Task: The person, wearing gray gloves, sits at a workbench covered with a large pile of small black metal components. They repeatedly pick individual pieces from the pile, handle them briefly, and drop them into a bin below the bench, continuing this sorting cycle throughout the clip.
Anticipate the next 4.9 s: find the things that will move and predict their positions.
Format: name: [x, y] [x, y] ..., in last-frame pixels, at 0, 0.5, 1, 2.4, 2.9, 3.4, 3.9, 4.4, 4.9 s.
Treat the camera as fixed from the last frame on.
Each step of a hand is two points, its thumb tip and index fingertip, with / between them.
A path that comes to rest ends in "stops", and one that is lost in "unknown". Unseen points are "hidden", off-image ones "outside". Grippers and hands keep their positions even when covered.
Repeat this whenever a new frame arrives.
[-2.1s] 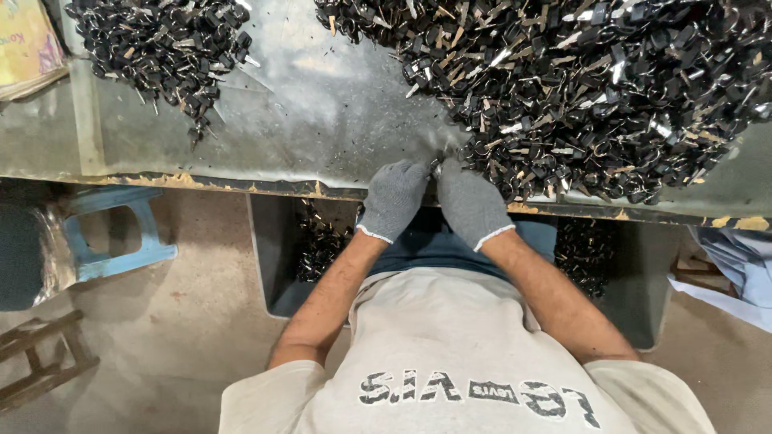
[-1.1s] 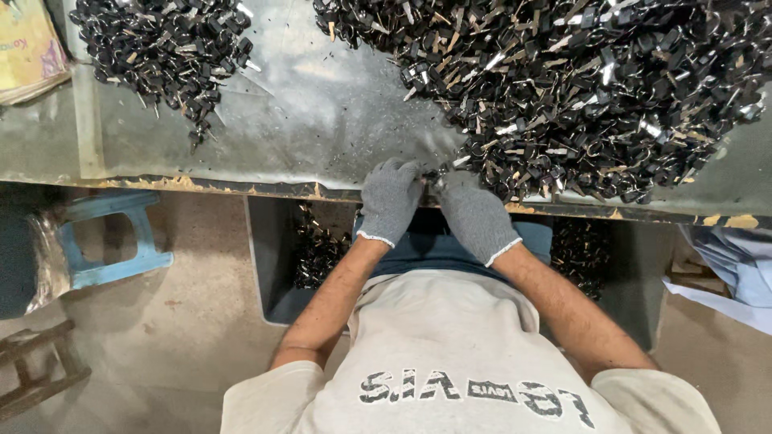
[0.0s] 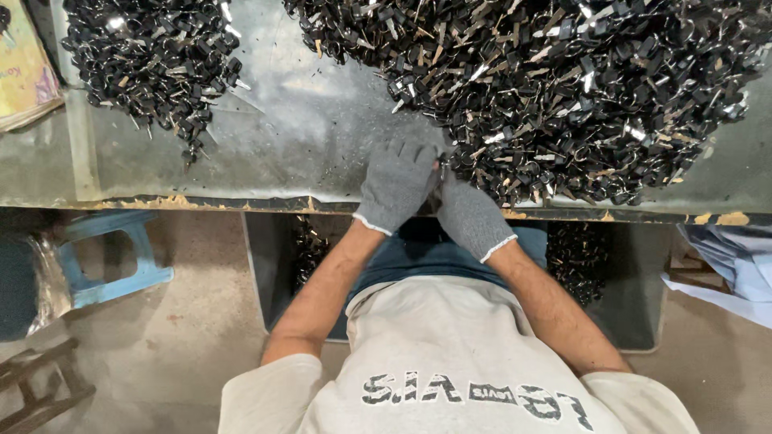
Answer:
black-headed keys on a ring: [440, 162] [422, 168] [424, 171] [421, 179] [430, 169] [424, 175] [421, 175] [423, 170] hidden
left hand: [427, 169]/[424, 150] [409, 182]/[410, 171] [413, 183]/[413, 174] [407, 188]/[412, 171] [410, 192]/[418, 179] [411, 195]/[416, 178] [404, 180]/[415, 165] [409, 180]/[411, 167] [378, 146]/[373, 130]
right hand: [438, 203]/[450, 193] [428, 193]/[436, 177] [440, 194]/[447, 173] [437, 202]/[442, 193] [435, 197]/[438, 186] [425, 198]/[428, 187] [431, 210]/[437, 204] [437, 195]/[450, 181] [431, 190]/[437, 169]

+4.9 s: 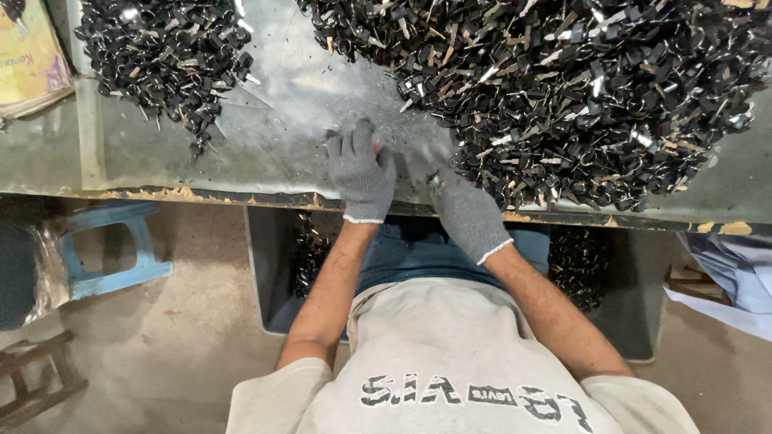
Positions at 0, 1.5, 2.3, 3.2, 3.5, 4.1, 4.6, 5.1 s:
black-headed keys on a ring: hidden [428, 162] [426, 165] [422, 164] [424, 163] [428, 175] [244, 122] [244, 122]
left hand: [385, 144]/[381, 128] [417, 189]/[416, 175] [412, 178]/[414, 166] [409, 179]/[415, 154] [412, 182]/[413, 155] [416, 186]/[410, 183] [427, 107]/[431, 98] [418, 179]/[411, 160]
right hand: [437, 191]/[442, 170] [435, 189]/[444, 174] [436, 187]/[445, 172] [441, 188]/[447, 167] [429, 187]/[438, 180] [442, 197]/[446, 187] [432, 197]/[438, 173] [437, 194]/[449, 177]

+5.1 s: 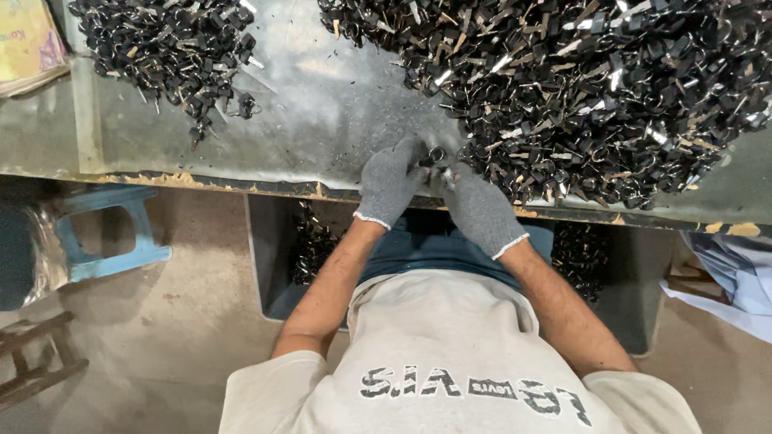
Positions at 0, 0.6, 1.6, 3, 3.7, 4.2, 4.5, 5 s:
left hand: [423, 170]/[417, 150] [423, 170]/[423, 158] [420, 172]/[417, 148] [414, 176]/[417, 153] [413, 173]/[405, 133] [414, 177]/[421, 157] [415, 177]/[424, 163] [437, 159]/[428, 143]
right hand: [443, 186]/[455, 169] [440, 182]/[451, 162] [446, 186]/[458, 174] [445, 187]/[448, 159] [442, 192]/[448, 183] [443, 189]/[449, 165] [435, 185]/[441, 178] [434, 200]/[444, 163]

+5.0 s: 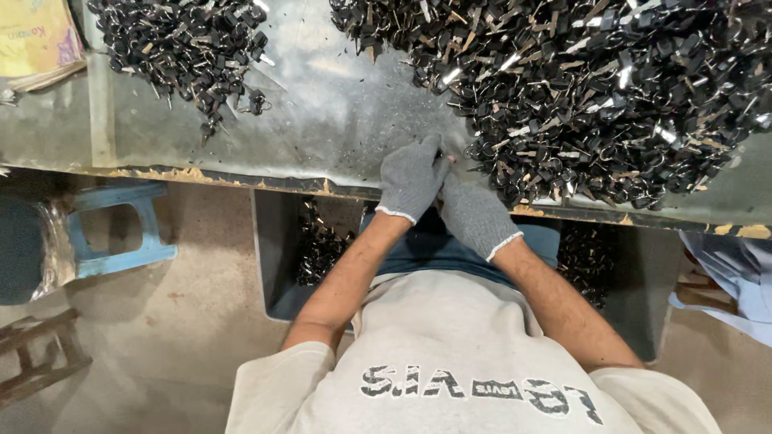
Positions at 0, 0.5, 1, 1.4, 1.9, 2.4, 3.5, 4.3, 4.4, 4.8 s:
black-headed keys on a ring: [439, 154] [441, 156] [433, 157] [440, 165] [366, 128] hidden hidden hidden hidden hidden
black-headed keys on a ring: hidden hidden hidden hidden hidden [441, 121] [438, 158] stops
left hand: [445, 158]/[436, 142] [425, 171]/[426, 151] [426, 173]/[424, 165] [426, 182]/[425, 175] [398, 148]/[387, 146] [440, 128]/[439, 109] [426, 170]/[428, 158] [417, 171]/[420, 149] [418, 175]/[428, 155] [419, 175]/[420, 162]
right hand: [441, 199]/[451, 162] [446, 190]/[455, 169] [452, 182]/[455, 166] [454, 192]/[457, 179] [439, 187]/[446, 148] [445, 194]/[451, 179] [449, 177]/[454, 151] [447, 180]/[456, 163] [444, 181]/[449, 166] [450, 182]/[450, 166]

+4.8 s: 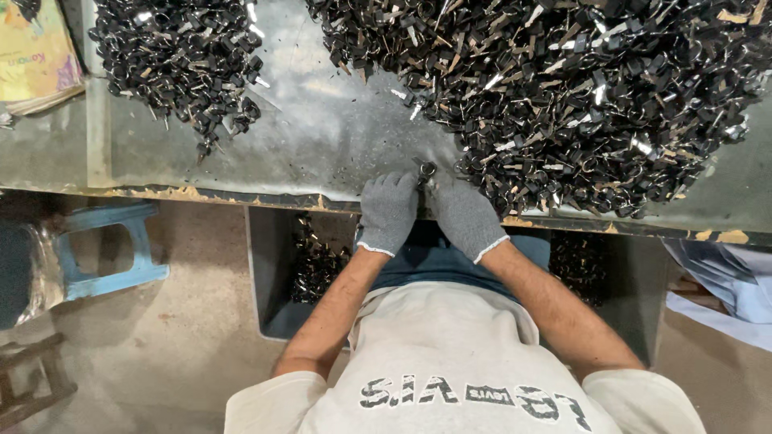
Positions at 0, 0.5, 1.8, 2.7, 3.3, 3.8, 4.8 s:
black-headed keys on a ring: [426, 172] [426, 176] [426, 168] [427, 175] [422, 173] [426, 174] [340, 135]
left hand: [411, 190]/[411, 178] [416, 193]/[410, 192] [415, 175]/[422, 158] [414, 187]/[414, 175] [413, 192]/[411, 167] [414, 191]/[413, 181] [385, 166]/[382, 158]

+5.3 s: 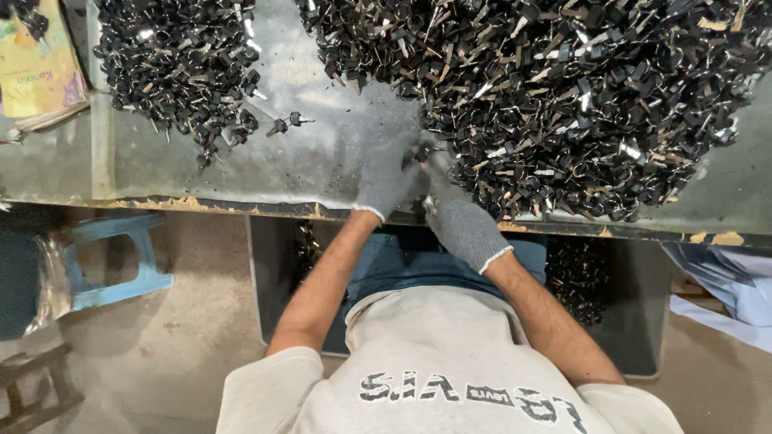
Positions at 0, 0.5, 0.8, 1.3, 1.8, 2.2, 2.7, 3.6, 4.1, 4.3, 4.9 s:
black-headed keys on a ring: [421, 153] [416, 178] [415, 178] [417, 183] [407, 179] [416, 181] [414, 173] [420, 178] [425, 178] [423, 178] [421, 184]
left hand: [420, 164]/[423, 147] [413, 188]/[406, 174] [410, 191]/[406, 177] [409, 195]/[409, 185] [393, 178]/[386, 175] [407, 185]/[413, 155] [413, 188]/[410, 171] [412, 196]/[416, 184] [409, 197]/[416, 181] [409, 199]/[408, 181] [416, 200]/[414, 193]
right hand: [431, 210]/[436, 186] [427, 206]/[433, 190] [430, 199]/[440, 184] [427, 198]/[431, 187] [427, 217]/[431, 188] [424, 204]/[431, 160] [442, 205]/[452, 192] [436, 201]/[442, 189] [429, 202]/[435, 195] [435, 196]/[441, 184] [434, 201]/[437, 180]

